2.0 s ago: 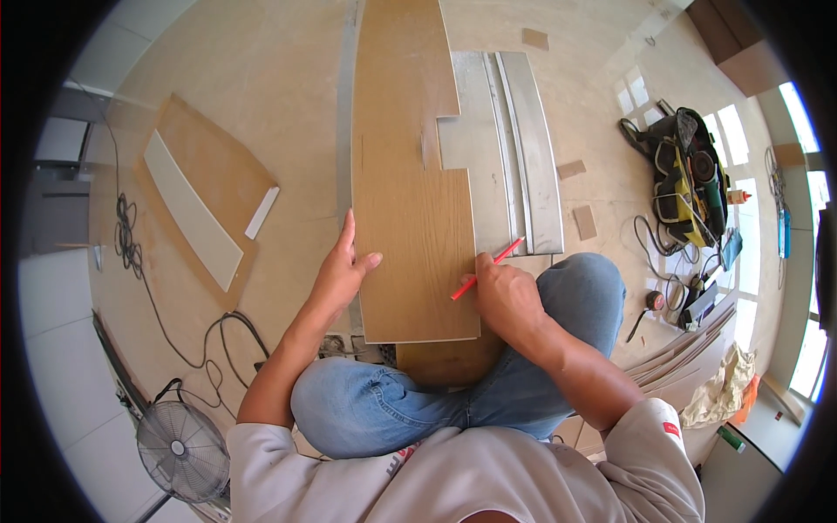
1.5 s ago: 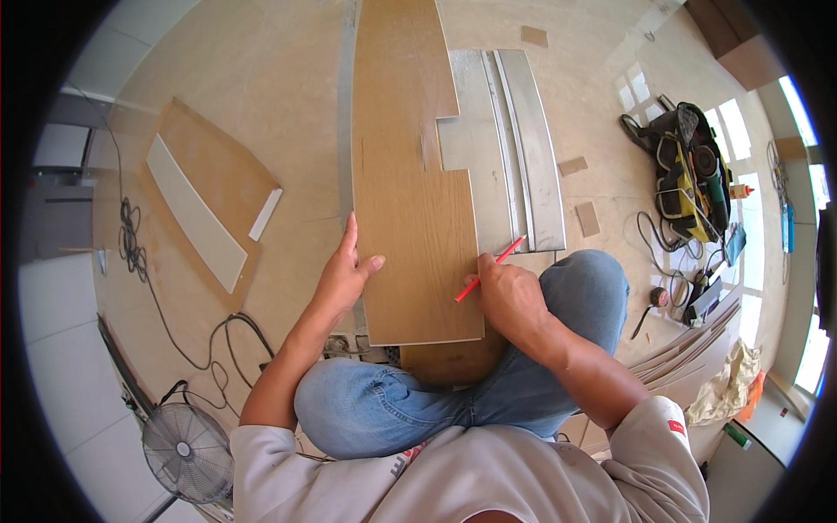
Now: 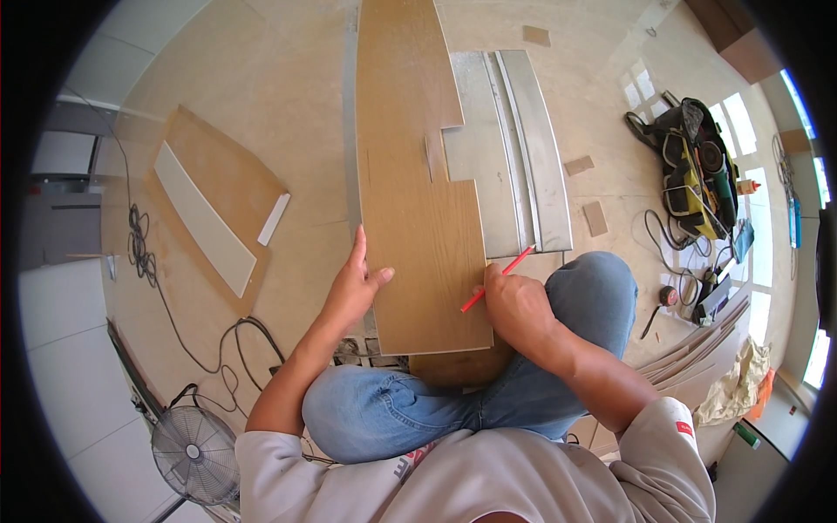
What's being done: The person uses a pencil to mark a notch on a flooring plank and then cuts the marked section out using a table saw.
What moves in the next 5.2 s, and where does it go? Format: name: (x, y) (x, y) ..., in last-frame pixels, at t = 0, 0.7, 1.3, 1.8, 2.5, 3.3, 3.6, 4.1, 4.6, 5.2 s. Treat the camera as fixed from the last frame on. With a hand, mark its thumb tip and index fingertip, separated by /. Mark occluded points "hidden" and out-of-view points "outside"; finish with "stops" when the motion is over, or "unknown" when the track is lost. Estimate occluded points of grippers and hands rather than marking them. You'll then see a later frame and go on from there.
notched wood-grain flooring plank: (412, 182) (413, 185) (413, 186) (413, 186) (425, 180) (459, 172) (466, 169) (479, 167) (497, 169) (481, 169)
red pencil: (497, 278) (497, 280) (497, 282) (499, 283) (529, 280) (561, 282) (571, 290) (590, 304) (604, 308) (568, 308)
left hand: (390, 271)/(360, 230) (388, 272)/(357, 228) (387, 273)/(356, 229) (387, 273)/(356, 228) (401, 272)/(368, 229) (438, 261)/(419, 245) (376, 183)/(361, 176) (414, 56)/(408, 60) (431, 47)/(423, 51) (420, 45)/(408, 40)
right hand: (487, 288)/(499, 285) (480, 291)/(499, 290) (500, 296)/(500, 290) (498, 294)/(501, 292) (520, 299)/(529, 285) (537, 296)/(552, 283) (540, 301)/(558, 276) (562, 299)/(573, 284) (579, 299)/(590, 284) (547, 302)/(557, 288)

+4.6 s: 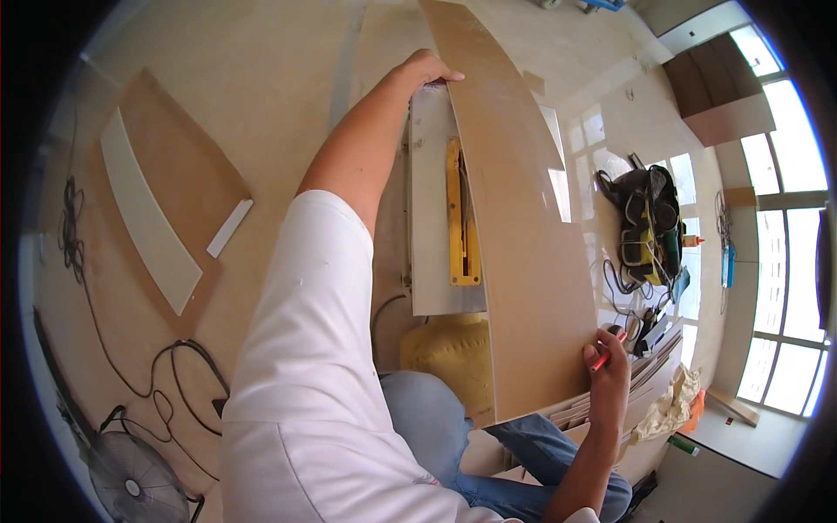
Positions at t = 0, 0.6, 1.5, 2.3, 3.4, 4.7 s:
notched wood-grain flooring plank: (521, 220) (499, 215) stops
red pencil: (608, 352) (569, 351) (567, 346) stops
left hand: (462, 76)/(451, 76) (451, 69)/(433, 59) stops
right hand: (590, 345)/(594, 332) (552, 346)/(558, 333) (549, 341)/(557, 330) stops

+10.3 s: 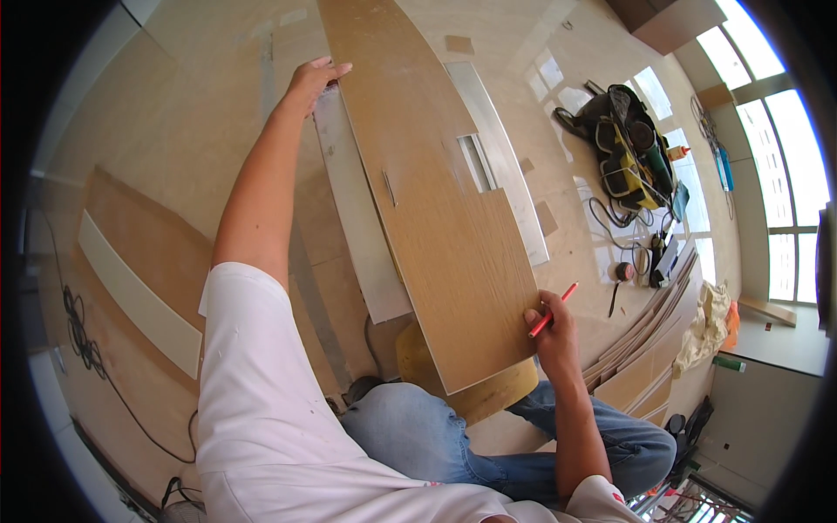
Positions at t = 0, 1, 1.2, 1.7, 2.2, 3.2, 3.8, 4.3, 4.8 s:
notched wood-grain flooring plank: (435, 195) (439, 200) (442, 199) (437, 192) (434, 189) (433, 186) (438, 185) (419, 208) (358, 214)
red pencil: (553, 310) (554, 315) (557, 316) (555, 307) (554, 305) (552, 301) (560, 303) (583, 314) (664, 252)
left hand: (351, 66)/(329, 61) (353, 69)/(333, 63) (356, 68)/(335, 61) (351, 62)/(331, 57) (350, 61)/(328, 56) (351, 58)/(331, 53) (351, 62)/(332, 60) (306, 74)/(297, 71) (179, 183)/(177, 174)

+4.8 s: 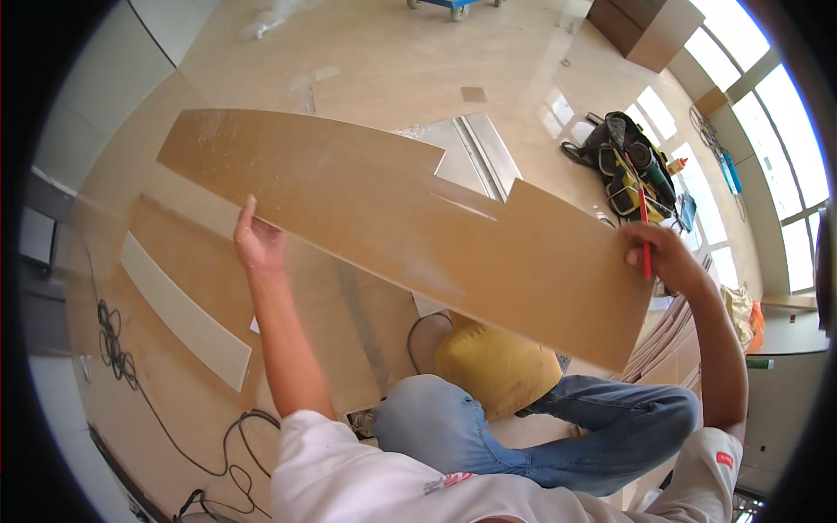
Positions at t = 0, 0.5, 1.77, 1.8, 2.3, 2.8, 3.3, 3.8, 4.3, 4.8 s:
notched wood-grain flooring plank: (412, 222) (363, 195) (368, 205) stops
red pencil: (645, 235) (631, 185) hidden hidden hidden hidden hidden hidden hidden hidden
left hand: (258, 201)/(256, 194) (254, 244)/(248, 231) (282, 250)/(281, 244) (283, 251)/(282, 245) (288, 256)/(285, 248) stops
right hand: (627, 257)/(624, 235) (656, 191)/(633, 197) (544, 175)/(542, 173) (545, 175)/(542, 173) (543, 179)/(539, 177) stops

